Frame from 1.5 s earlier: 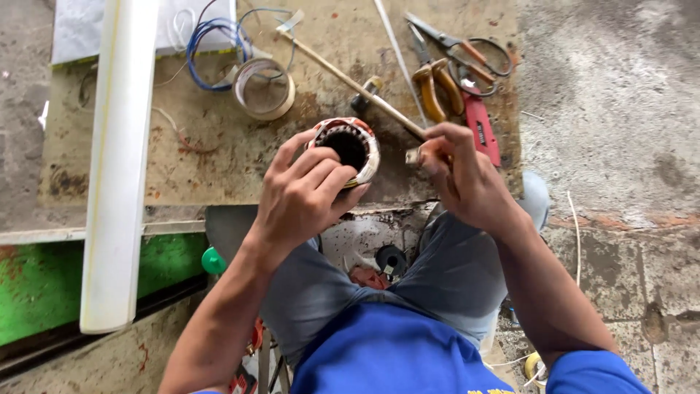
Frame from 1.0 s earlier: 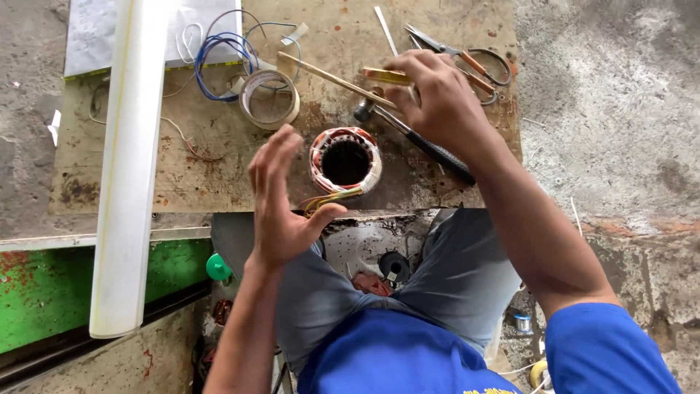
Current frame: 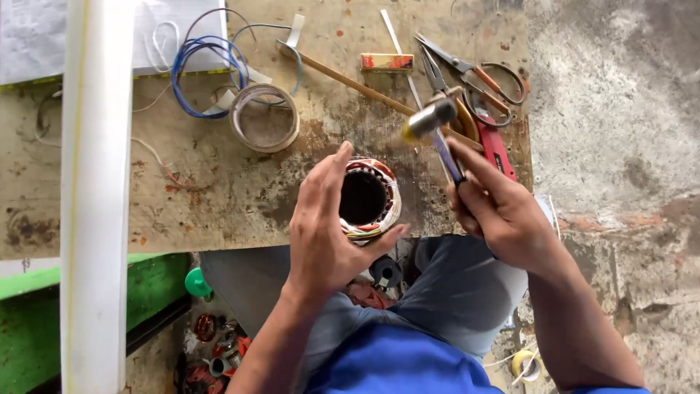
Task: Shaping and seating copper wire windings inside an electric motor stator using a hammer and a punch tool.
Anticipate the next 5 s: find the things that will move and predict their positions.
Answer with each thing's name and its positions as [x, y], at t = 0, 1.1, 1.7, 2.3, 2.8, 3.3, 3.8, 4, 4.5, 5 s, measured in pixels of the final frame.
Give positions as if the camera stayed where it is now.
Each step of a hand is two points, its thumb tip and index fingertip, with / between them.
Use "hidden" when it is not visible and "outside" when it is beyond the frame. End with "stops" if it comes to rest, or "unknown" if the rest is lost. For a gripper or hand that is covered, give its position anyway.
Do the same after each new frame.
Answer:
motor stator with copper windings: [365, 199] [359, 190] [353, 190] [359, 194] [369, 209] [372, 209] [370, 213] [365, 209] [372, 202] [368, 208]
small mallet with blue handle: [450, 162] [413, 154] [342, 131] [362, 209] [405, 275] [399, 298] [386, 322] [376, 315] [402, 314] [442, 269]
left hand: [404, 224]/[346, 151] [400, 220]/[300, 150] [399, 224]/[260, 178] [397, 242]/[327, 165] [386, 259]/[292, 178] [406, 322]/[375, 282] [332, 239]/[353, 228] [334, 238]/[349, 229] [346, 240]/[359, 228] [370, 238]/[366, 211]
right hand: [462, 189]/[452, 138] [441, 181]/[408, 140] [391, 142]/[330, 131] [429, 206]/[335, 199] [434, 261]/[376, 256] [417, 280]/[382, 275] [409, 299]/[380, 287] [407, 307]/[381, 294] [427, 295]/[399, 276] [469, 268]/[435, 225]

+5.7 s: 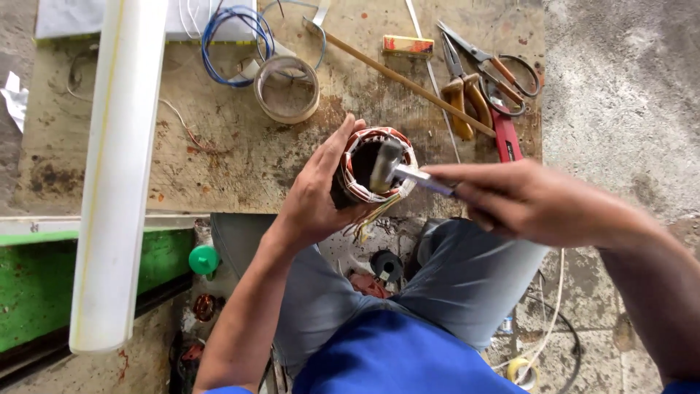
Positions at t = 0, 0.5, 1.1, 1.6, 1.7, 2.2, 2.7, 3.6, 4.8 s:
motor stator with copper windings: [375, 165] [381, 164] [389, 166] [392, 186] [394, 187] [392, 180] [380, 169] [385, 166] [387, 160]
small mallet with blue handle: [437, 184] [494, 160] [482, 184] [403, 231] [406, 237] [390, 218] [427, 236] [405, 217] [412, 223]
left hand: [381, 202]/[349, 117] [375, 220]/[336, 113] [354, 166]/[421, 146] [387, 169]/[407, 154] [391, 168]/[408, 154] [393, 159]/[407, 149] [340, 131]/[341, 102] [363, 105]/[372, 124] [378, 95]/[387, 103]
right hand: [464, 193]/[422, 163] [491, 185]/[472, 149] [467, 203]/[456, 174] [409, 258]/[408, 227] [408, 258]/[405, 228] [413, 248]/[399, 224] [433, 259]/[432, 229] [421, 247]/[417, 222] [423, 245]/[418, 215]

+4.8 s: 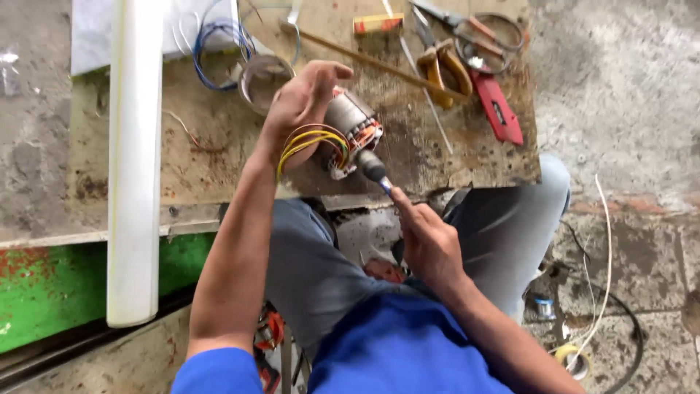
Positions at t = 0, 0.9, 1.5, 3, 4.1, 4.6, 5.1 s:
motor stator with copper windings: [348, 129] [349, 119] [360, 136] [380, 129] [360, 125] [343, 144] [342, 150]
small mallet with blue handle: [389, 190] [386, 172] [397, 202] [413, 196] [418, 177] [424, 169] [426, 176]
left hand: [323, 67]/[345, 76] [313, 70]/[348, 82] [342, 89]/[357, 106] [360, 76]/[379, 92] [326, 94]/[358, 89] [337, 98]/[326, 106] [334, 116]/[335, 95]
right hand: [404, 212]/[392, 182] [410, 209]/[397, 177] [406, 234]/[401, 205] [424, 218]/[415, 191] [465, 214]/[431, 180] [466, 202]/[439, 160] [455, 210]/[427, 174]

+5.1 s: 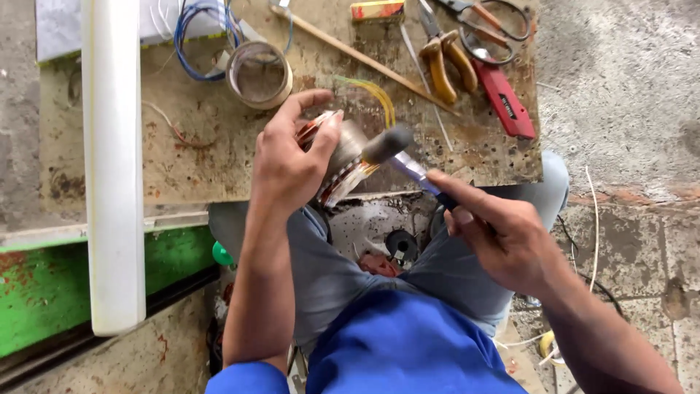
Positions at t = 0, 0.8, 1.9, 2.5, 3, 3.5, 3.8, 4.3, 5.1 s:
motor stator with copper windings: [341, 156] [349, 131] [337, 130] [327, 136] [332, 141] [335, 131] [329, 134] [331, 135] [326, 140]
small mallet with blue handle: [429, 183] [447, 168] [442, 155] [428, 165] [431, 162] [428, 177] [408, 174] [417, 183] [441, 169]
left hand: [333, 122]/[333, 97] [333, 122]/[351, 101] [366, 166]/[379, 191] [286, 191]/[294, 163] [327, 99]/[312, 84] [317, 105]/[313, 88] [302, 86]/[315, 66] [321, 96]/[312, 86] [334, 96]/[333, 78]
right hand: [459, 219]/[431, 181] [463, 198]/[451, 157] [472, 193]/[443, 152] [455, 194]/[433, 154] [457, 196]/[439, 158] [457, 204]/[430, 169] [448, 208]/[421, 167] [436, 206]/[422, 170] [460, 197]/[444, 159]

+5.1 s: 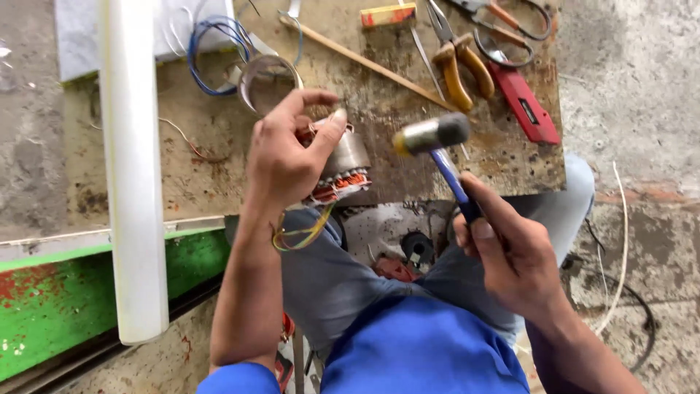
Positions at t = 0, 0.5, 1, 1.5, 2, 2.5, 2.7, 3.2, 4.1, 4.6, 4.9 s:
motor stator with copper windings: [339, 162] [336, 158] [342, 152] [348, 159] [342, 153] [347, 142] [343, 144] [351, 147] [354, 160] [363, 161] [374, 158]
small mallet with blue handle: [458, 189] [425, 206] [430, 194] [435, 199] [424, 195] [456, 220] [414, 221] [411, 223] [400, 221] [426, 230] [418, 230]
left hand: [347, 118]/[345, 99] [325, 116]/[320, 105] [314, 122]/[316, 104] [368, 115]/[359, 106] [339, 114]/[336, 111] [303, 111]/[305, 99] [295, 125]/[295, 103] [312, 110]/[320, 98] [309, 135]/[321, 108] [340, 101]/[355, 112] [333, 131]/[351, 108]
right hand: [479, 219]/[461, 179] [452, 225]/[433, 192] [465, 216]/[442, 181] [458, 225]/[442, 186] [458, 225]/[442, 185] [469, 247]/[461, 209] [426, 246]/[416, 213] [418, 242]/[409, 210] [411, 240]/[405, 211] [431, 246]/[428, 222] [428, 251]/[423, 224]

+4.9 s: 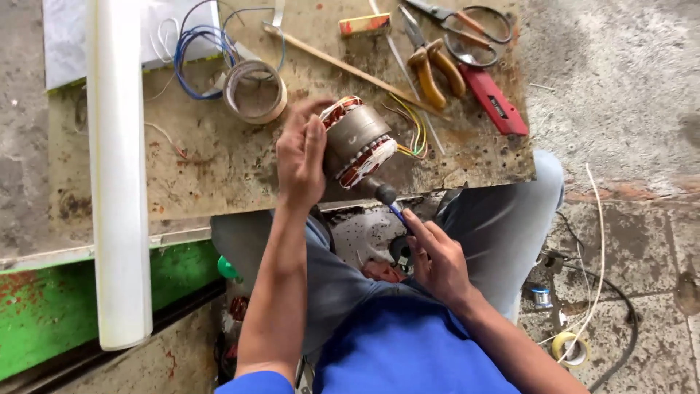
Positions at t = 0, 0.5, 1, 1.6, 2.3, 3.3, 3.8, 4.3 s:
motor stator with copper windings: [355, 141] [360, 151] [357, 150] [368, 159] [386, 148] [394, 151] [394, 138] [393, 148]
small mallet with blue handle: [401, 217] [416, 212] [407, 207] [424, 220] [428, 220] [426, 194] [512, 214] [469, 213]
left hand: [315, 115]/[333, 96] [315, 98]/[344, 129] [323, 96]/[338, 128] [381, 73]/[372, 134] [358, 101]/[389, 100] [433, 84]/[402, 111] [403, 173]/[424, 122] [410, 106]/[378, 16]
right hand: [412, 237]/[406, 211] [431, 236]/[418, 209] [422, 228]/[407, 207] [434, 235]/[423, 214] [447, 242]/[434, 221] [451, 219]/[439, 199] [502, 232]/[526, 206] [469, 239]/[479, 210]

